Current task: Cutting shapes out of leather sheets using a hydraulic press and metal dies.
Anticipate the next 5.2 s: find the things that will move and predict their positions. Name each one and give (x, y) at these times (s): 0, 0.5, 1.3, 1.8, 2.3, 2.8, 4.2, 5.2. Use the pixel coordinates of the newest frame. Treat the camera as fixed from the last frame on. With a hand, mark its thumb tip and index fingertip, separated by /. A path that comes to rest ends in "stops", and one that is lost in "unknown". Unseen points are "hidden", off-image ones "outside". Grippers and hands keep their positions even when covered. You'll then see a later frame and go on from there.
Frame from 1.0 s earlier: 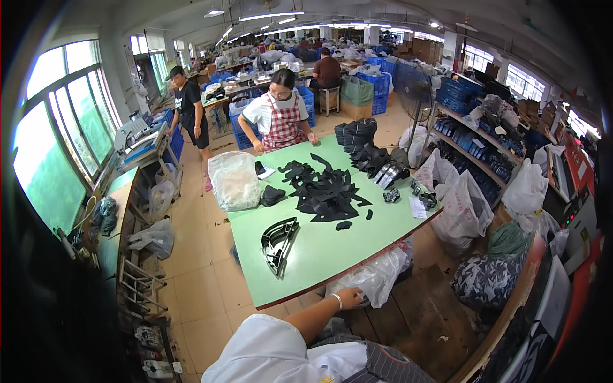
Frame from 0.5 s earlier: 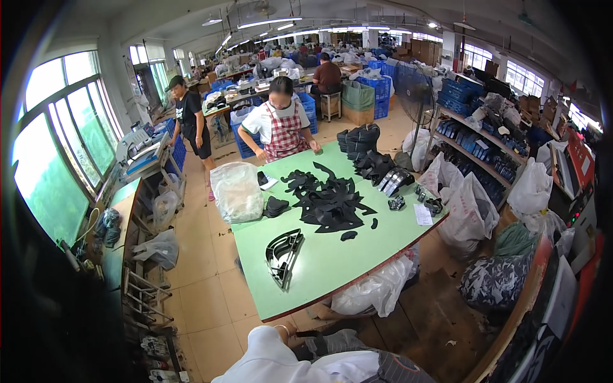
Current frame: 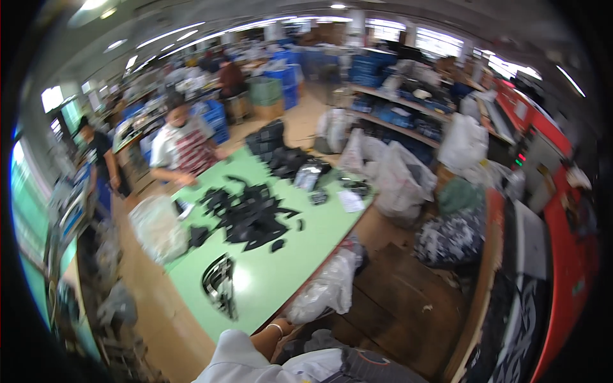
large curved metal cutting die: hidden outside hidden hidden hidden hidden (507, 331) (503, 333)
left hand: (296, 328)/(292, 325) (458, 341)/(465, 336) (476, 368)/(491, 361) (492, 366)/(502, 360) unknown

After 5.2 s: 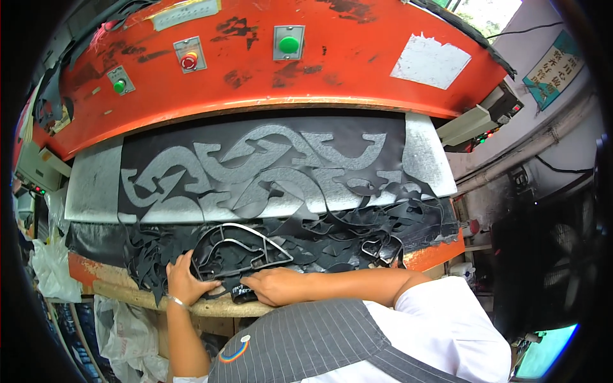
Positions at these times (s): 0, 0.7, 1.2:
small oval metal cutting die: (243, 292) (351, 139) (355, 142)
left hand: (217, 285)/(191, 252) (221, 284)/(190, 252) (183, 236)/(168, 224)
right hand: (259, 292)/(247, 282) (358, 144)/(356, 128) (361, 158)/(359, 134)

